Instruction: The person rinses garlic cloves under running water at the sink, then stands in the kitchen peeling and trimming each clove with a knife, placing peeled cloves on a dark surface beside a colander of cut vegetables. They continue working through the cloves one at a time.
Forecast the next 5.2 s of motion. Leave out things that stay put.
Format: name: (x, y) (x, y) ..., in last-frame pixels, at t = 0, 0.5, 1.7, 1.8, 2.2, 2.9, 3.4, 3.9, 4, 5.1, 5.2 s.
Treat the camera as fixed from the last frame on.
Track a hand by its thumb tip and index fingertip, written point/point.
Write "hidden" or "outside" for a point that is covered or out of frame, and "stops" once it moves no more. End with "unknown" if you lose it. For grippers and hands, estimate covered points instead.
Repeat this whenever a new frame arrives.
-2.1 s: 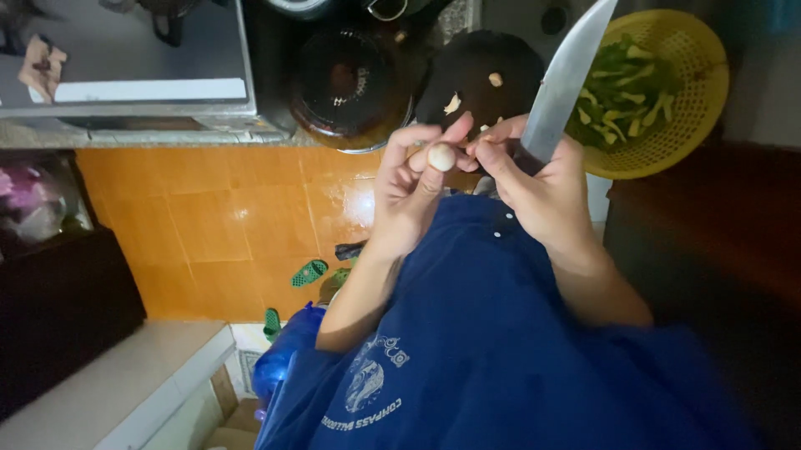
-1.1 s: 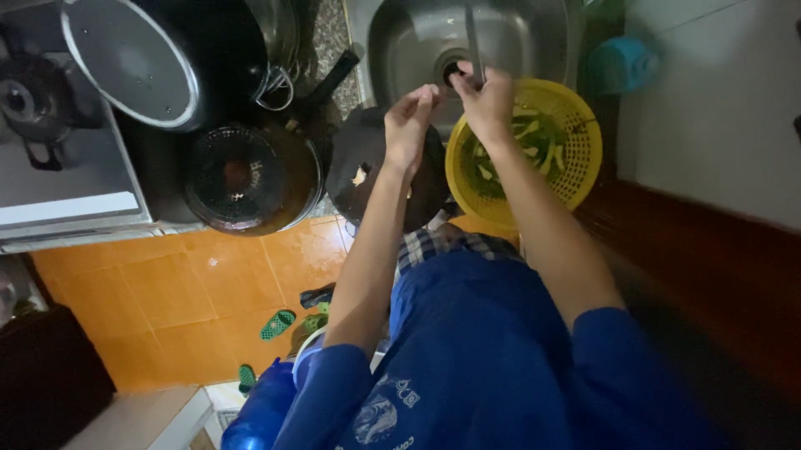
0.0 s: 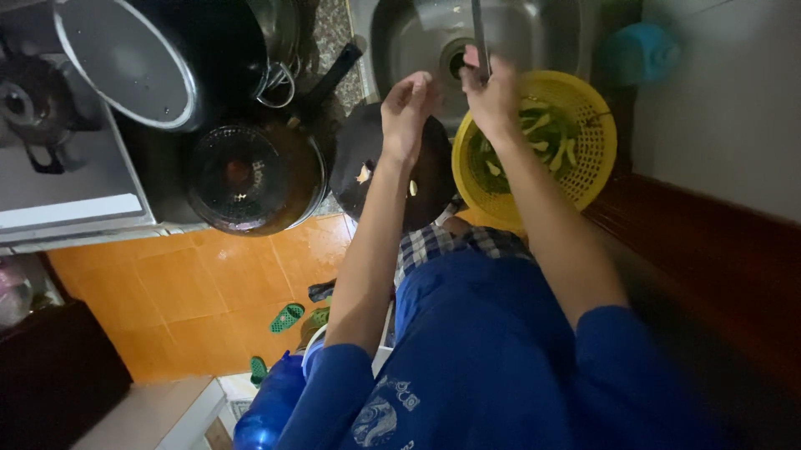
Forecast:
kitchen knife with black handle: (481, 53) (470, 23) outside outside outside (451, 6) outside outside outside outside outside
small round white garlic clove: (424, 57) (423, 37) (439, 15) (437, 14) (441, 8) (442, 9) (437, 14) (437, 23) (437, 22) (428, 32) (427, 33)
left hand: (418, 81)/(426, 75) (412, 42)/(424, 39) (428, 17)/(438, 9) (431, 19)/(437, 8) (440, 15)/outside (442, 19)/(441, 3) (437, 22)/(436, 8) (436, 31)/(435, 17) (435, 31)/(435, 17) (425, 36)/(426, 18) (422, 35)/(427, 30)
right hand: (464, 67)/(468, 50) (434, 40)/(460, 22) (461, 8)/(451, 20) (461, 7)/(455, 24) (451, 9)/(449, 20) (453, 17)/(451, 17) (460, 13)/(453, 27) (449, 18)/(451, 11) (447, 19)/(450, 16) (452, 21)/(448, 36) (453, 20)/(454, 33)

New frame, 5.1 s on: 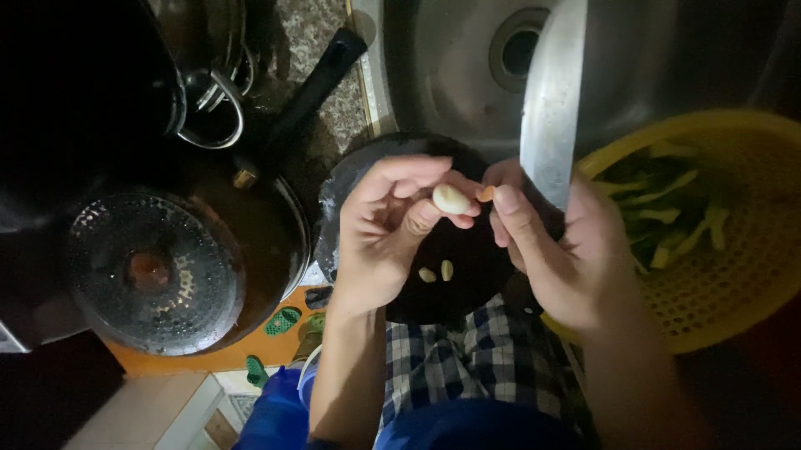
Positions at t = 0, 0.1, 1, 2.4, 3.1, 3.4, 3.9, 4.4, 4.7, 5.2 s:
kitchen knife with black handle: (551, 131) (568, 137) (632, 106) (407, 257) (478, 234) (519, 186) (515, 195) (475, 176) (480, 166) (594, 146)
small round white garlic clove: (451, 199) (446, 195) (434, 171) (433, 224) (433, 222) (434, 223) (443, 231) (439, 230) (443, 220) (381, 208)
left hand: (443, 203)/(447, 166) (435, 197)/(447, 187) (415, 177)/(448, 158) (431, 238)/(426, 208) (429, 227)/(427, 213) (434, 228)/(428, 213) (439, 237)/(435, 214) (439, 238)/(432, 213) (442, 229)/(434, 211) (384, 217)/(375, 204)
right hand: (505, 191)/(491, 200) (508, 188)/(505, 197) (560, 125)/(570, 112) (429, 297)/(442, 203) (488, 227)/(464, 206) (452, 233)/(466, 212) (465, 226)/(472, 224) (455, 225)/(459, 218) (459, 219)/(451, 226) (518, 163)/(534, 174)

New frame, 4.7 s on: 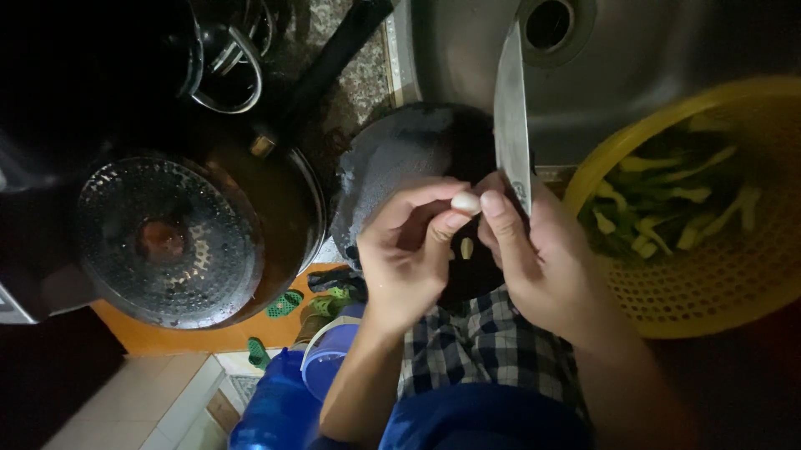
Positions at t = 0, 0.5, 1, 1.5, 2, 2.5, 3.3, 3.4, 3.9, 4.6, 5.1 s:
kitchen knife with black handle: (513, 144) (646, 125) (593, 166) (475, 227) (429, 313) outside outside outside (530, 405) (566, 159) (489, 419)
small round white garlic clove: (466, 202) (397, 187) (388, 243) (417, 265) (424, 315) (424, 315) (424, 315) (424, 315) (424, 315) hidden hidden
long curved garlic clove: hidden hidden (404, 214) (404, 214) (407, 261) (333, 434) outside outside (362, 370) (421, 246) (386, 353)
left hand: (465, 212)/(459, 192) (400, 196)/(391, 182) (388, 252)/(376, 240) (416, 281)/(406, 266) (381, 326)/(375, 307) outside outside outside outside (420, 370)/(417, 338) outside
right hand: (487, 202)/(476, 209) (556, 142)/(572, 155) (542, 162)/(569, 121) (464, 262)/(472, 226) (424, 336)/(416, 306) outside outside outside (464, 396)/(474, 376) (539, 151)/(592, 126) (461, 427)/(444, 407)

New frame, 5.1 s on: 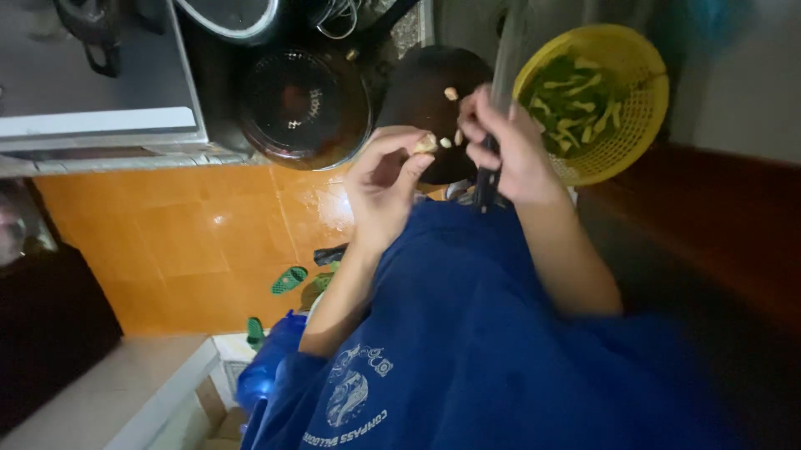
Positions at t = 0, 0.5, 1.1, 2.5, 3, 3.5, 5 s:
kitchen knife with black handle: (501, 94) (494, 108) (528, 113) (529, 97) (516, 70) (548, 64) outside
long curved garlic clove: (424, 145) (416, 158) (436, 148) (428, 134) (452, 98) (456, 94) outside
left hand: (429, 158)/(422, 137) (413, 164)/(416, 147) (438, 160)/(433, 141) (425, 149)/(423, 125) (453, 112)/(448, 96) (451, 105)/(455, 87) outside
right hand: (485, 98)/(473, 104) (447, 140)/(443, 150) (450, 156)/(458, 139) (480, 119)/(481, 118) (474, 108)/(470, 88) (502, 91)/(497, 92) outside

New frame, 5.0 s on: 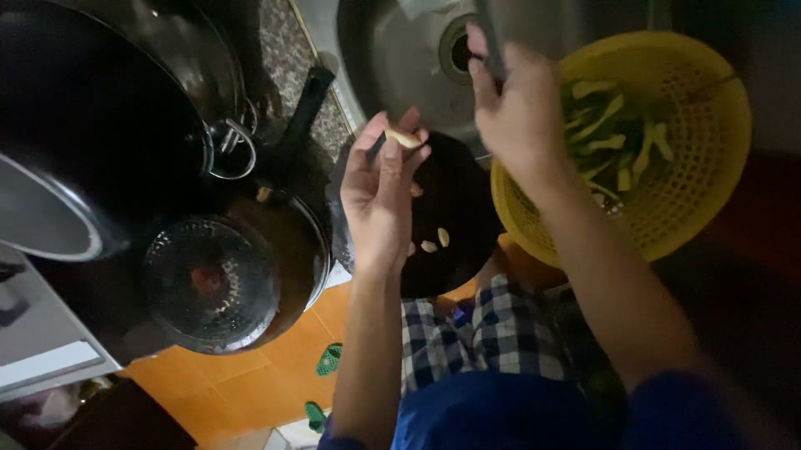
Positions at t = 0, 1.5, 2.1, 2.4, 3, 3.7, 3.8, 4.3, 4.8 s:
kitchen knife with black handle: (492, 50) (437, 136) (431, 114) (417, 110) (431, 107) (518, 78) (528, 77) stops
long curved garlic clove: (402, 138) (429, 127) (431, 145) (426, 143) (416, 140) (437, 133) (444, 132) stops
left hand: (391, 144)/(389, 118) (433, 150)/(423, 132) (423, 148)/(419, 140) (434, 186)/(433, 155) (422, 153)/(404, 133) (433, 145)/(426, 133) (438, 146)/(430, 124) (441, 142)/(441, 129) (457, 149)/(443, 127)
right hand: (476, 63)/(475, 45) (458, 145)/(442, 96) (463, 133)/(440, 150) (461, 122)/(457, 170) (470, 124)/(448, 128) (461, 127)/(448, 121) (468, 122)/(458, 125) (470, 119)/(464, 131) (469, 116)/(465, 119)

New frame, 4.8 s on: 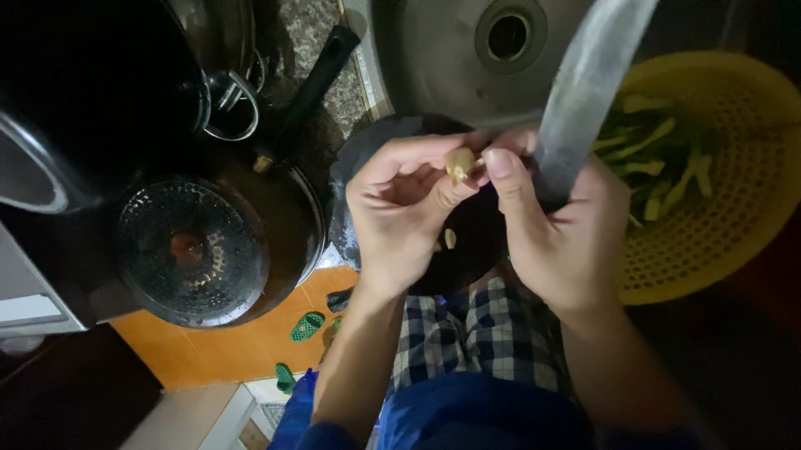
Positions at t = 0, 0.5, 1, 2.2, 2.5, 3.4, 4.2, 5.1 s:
kitchen knife with black handle: (576, 125) (568, 126) (586, 121) (622, 110) (617, 117) (601, 124) (638, 140) (630, 114)
long curved garlic clove: (461, 164) (463, 181) (464, 162) (434, 138) (472, 165) (483, 164) (507, 215) (465, 166)
left hand: (470, 180)/(458, 152) (467, 185)/(442, 172) (455, 168)/(457, 153) (423, 157)/(429, 132) (459, 179)/(454, 158) (480, 186)/(466, 165) (455, 185)/(459, 185) (449, 179)/(475, 143)
right hand: (492, 153)/(486, 150) (493, 167)/(479, 174) (498, 156)/(486, 175) (537, 104)/(542, 100) (536, 127)/(532, 121) (524, 157)/(503, 183) (546, 158)/(541, 160) (570, 89)/(563, 90)

